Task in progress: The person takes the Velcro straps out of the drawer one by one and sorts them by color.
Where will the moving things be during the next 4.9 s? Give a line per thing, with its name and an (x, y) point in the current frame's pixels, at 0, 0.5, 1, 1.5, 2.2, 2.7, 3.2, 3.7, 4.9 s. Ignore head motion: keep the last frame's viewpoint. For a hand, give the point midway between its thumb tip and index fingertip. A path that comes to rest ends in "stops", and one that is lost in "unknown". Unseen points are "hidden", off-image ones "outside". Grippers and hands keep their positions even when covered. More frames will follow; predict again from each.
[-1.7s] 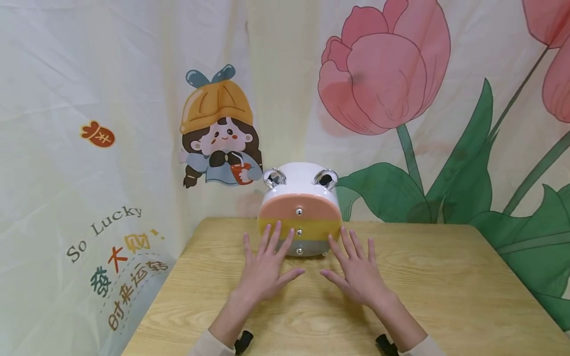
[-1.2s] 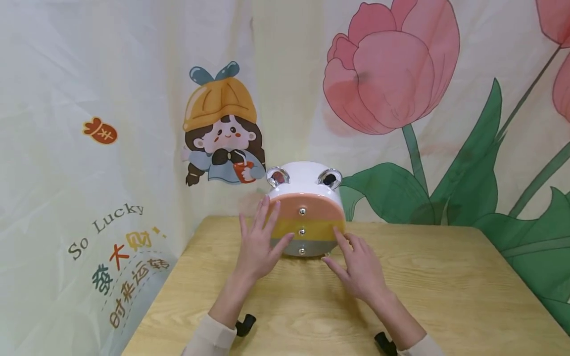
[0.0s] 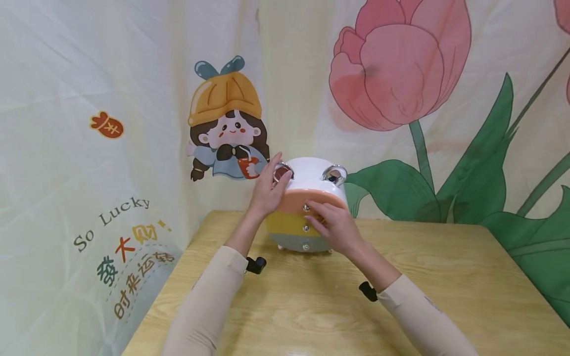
pink drawer: (305, 203) (306, 203) (305, 204) (304, 206) (304, 220) (304, 229) stops
right hand: (291, 211) (289, 210) (288, 210) (287, 215) (286, 235) (285, 245) (287, 246) (297, 212) (297, 214)

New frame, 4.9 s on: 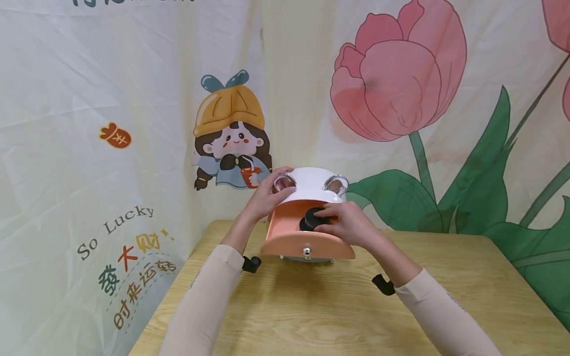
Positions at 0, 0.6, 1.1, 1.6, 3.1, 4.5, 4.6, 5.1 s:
small black Velcro roll: (317, 218) (326, 212) (343, 206) (362, 206) (364, 241) (362, 253) stops
right hand: (299, 222) (308, 217) (326, 212) (344, 209) (346, 246) (343, 254) (343, 250) (343, 221)

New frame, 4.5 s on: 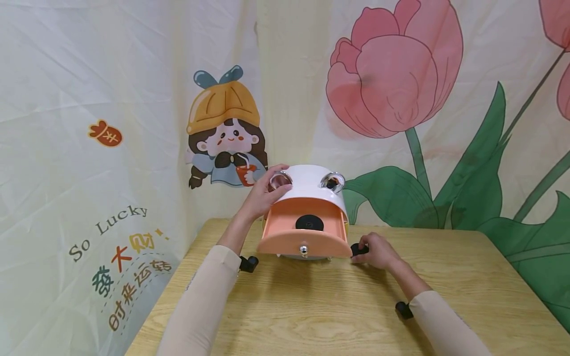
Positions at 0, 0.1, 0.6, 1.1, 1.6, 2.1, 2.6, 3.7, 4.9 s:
large black Velcro roll: (309, 223) (309, 223) (309, 223) (309, 223) (309, 223) (309, 223) (309, 223) (313, 219) (348, 217)
right hand: (340, 252) (340, 248) (339, 218) (329, 211) (308, 217) (295, 221) (292, 228) (298, 224) (333, 222)

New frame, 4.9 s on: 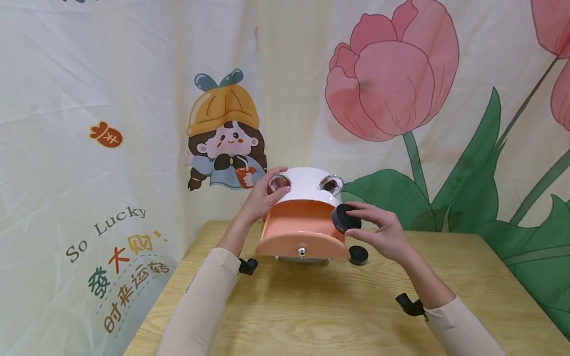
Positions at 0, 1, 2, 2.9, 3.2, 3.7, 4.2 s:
large black Velcro roll: (346, 219) (366, 233) (363, 267) (364, 274) (364, 273) (363, 272) (361, 269)
right hand: (331, 223) (349, 235) (344, 266) stops

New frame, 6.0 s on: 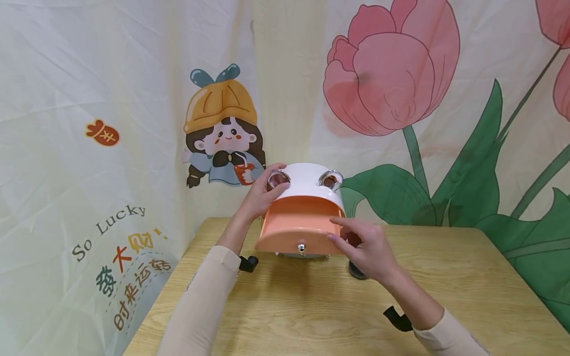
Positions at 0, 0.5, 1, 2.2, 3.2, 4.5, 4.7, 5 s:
pink drawer: (301, 233) (301, 233) (301, 234) (302, 220) (303, 211) stops
right hand: (314, 231) (299, 244) (284, 249) (286, 229) (285, 221) stops

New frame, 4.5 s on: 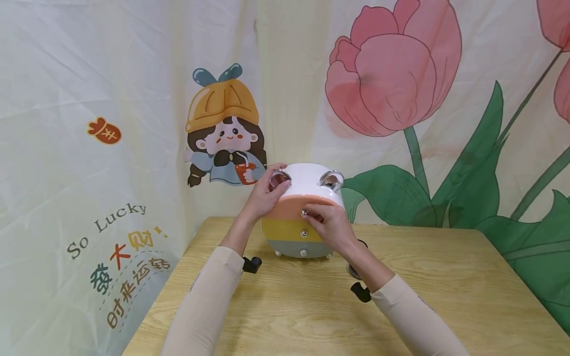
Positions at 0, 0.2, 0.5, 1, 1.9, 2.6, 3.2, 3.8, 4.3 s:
right hand: (287, 213) (287, 213) (287, 217) (286, 231) (286, 235) (286, 236) (286, 240) (287, 248) (288, 253)

